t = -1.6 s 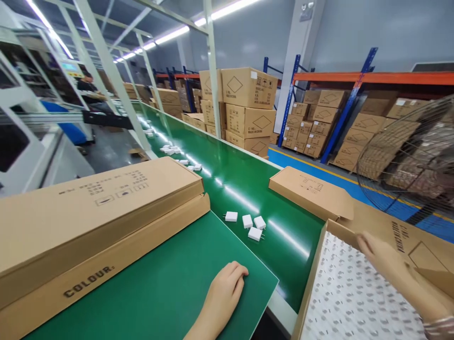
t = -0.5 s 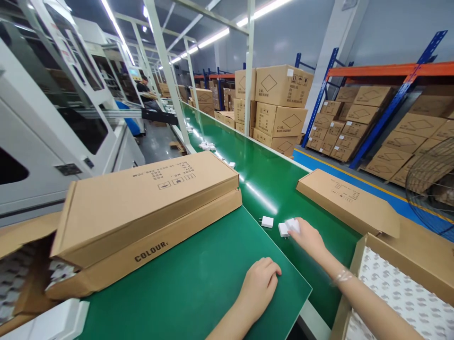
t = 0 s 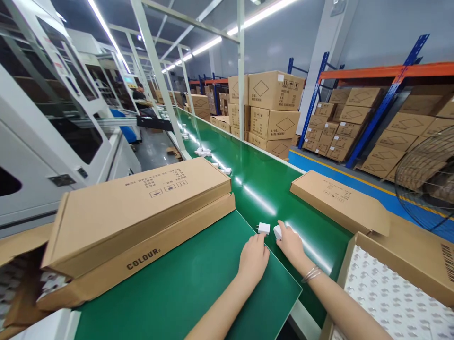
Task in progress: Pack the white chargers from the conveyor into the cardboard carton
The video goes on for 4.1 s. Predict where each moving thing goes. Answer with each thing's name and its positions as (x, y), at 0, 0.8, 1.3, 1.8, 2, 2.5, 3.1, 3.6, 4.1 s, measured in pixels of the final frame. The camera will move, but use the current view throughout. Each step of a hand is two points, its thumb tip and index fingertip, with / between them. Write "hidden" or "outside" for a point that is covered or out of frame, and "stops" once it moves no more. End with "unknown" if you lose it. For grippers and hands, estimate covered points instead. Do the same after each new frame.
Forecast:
bunch of four white chargers: (275, 231) (292, 248) (298, 256) (308, 256) (327, 267) outside outside outside (383, 244)
left hand: (262, 247)/(266, 238) (284, 249)/(284, 242) (290, 265)/(290, 239) (242, 253)/(245, 245) (229, 259)/(233, 251) (230, 263)/(230, 249) stops
right hand: (282, 240)/(280, 223) (291, 248)/(287, 244) (296, 268)/(292, 248) (300, 249)/(299, 248) (325, 245)/(310, 253) (339, 295)/(330, 316) (355, 301)/(341, 335) (354, 298)/(334, 322) (376, 237)/(378, 233)

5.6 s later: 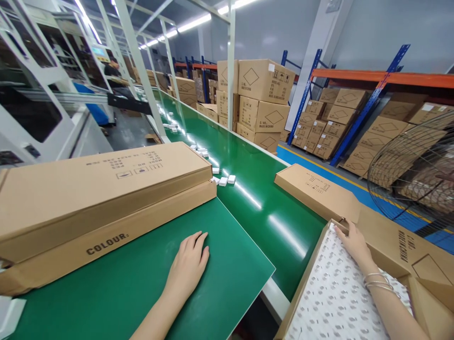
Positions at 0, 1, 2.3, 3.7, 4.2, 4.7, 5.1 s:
bunch of three white chargers: (224, 180) (224, 180) (224, 180) (224, 180) (233, 174) (207, 167) (196, 175)
right hand: (338, 226)/(346, 220) (363, 240)/(360, 249) (362, 238)/(353, 242) (241, 189)/(247, 187) (242, 197)/(246, 195) (222, 197)/(226, 197) (237, 204)/(243, 200)

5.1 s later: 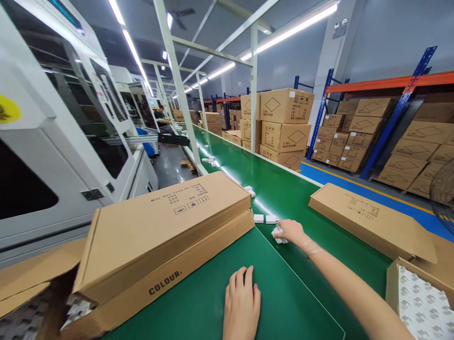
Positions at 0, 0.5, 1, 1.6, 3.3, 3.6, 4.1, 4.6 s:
bunch of three white chargers: (279, 235) (292, 248) (301, 256) outside hidden hidden hidden hidden
small bunch of white chargers: (265, 219) (265, 219) (265, 219) (265, 219) (265, 219) (265, 219) (309, 249) (286, 255)
left hand: (252, 284)/(253, 268) (249, 283)/(250, 263) (250, 283)/(252, 267) (251, 288)/(248, 272) (257, 296)/(249, 278) (254, 292)/(251, 274) (251, 286)/(252, 273) (250, 285)/(252, 271)
right hand: (275, 235)/(280, 230) (289, 247)/(291, 234) (291, 238)/(296, 246) (420, 328)/outside unknown

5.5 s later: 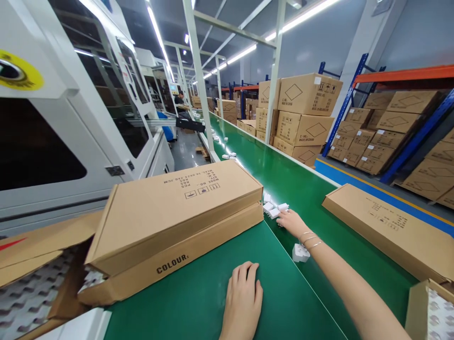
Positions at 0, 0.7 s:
small bunch of white chargers: (301, 252) (310, 261)
right hand: (282, 222)/(279, 225) (314, 251)/(313, 241)

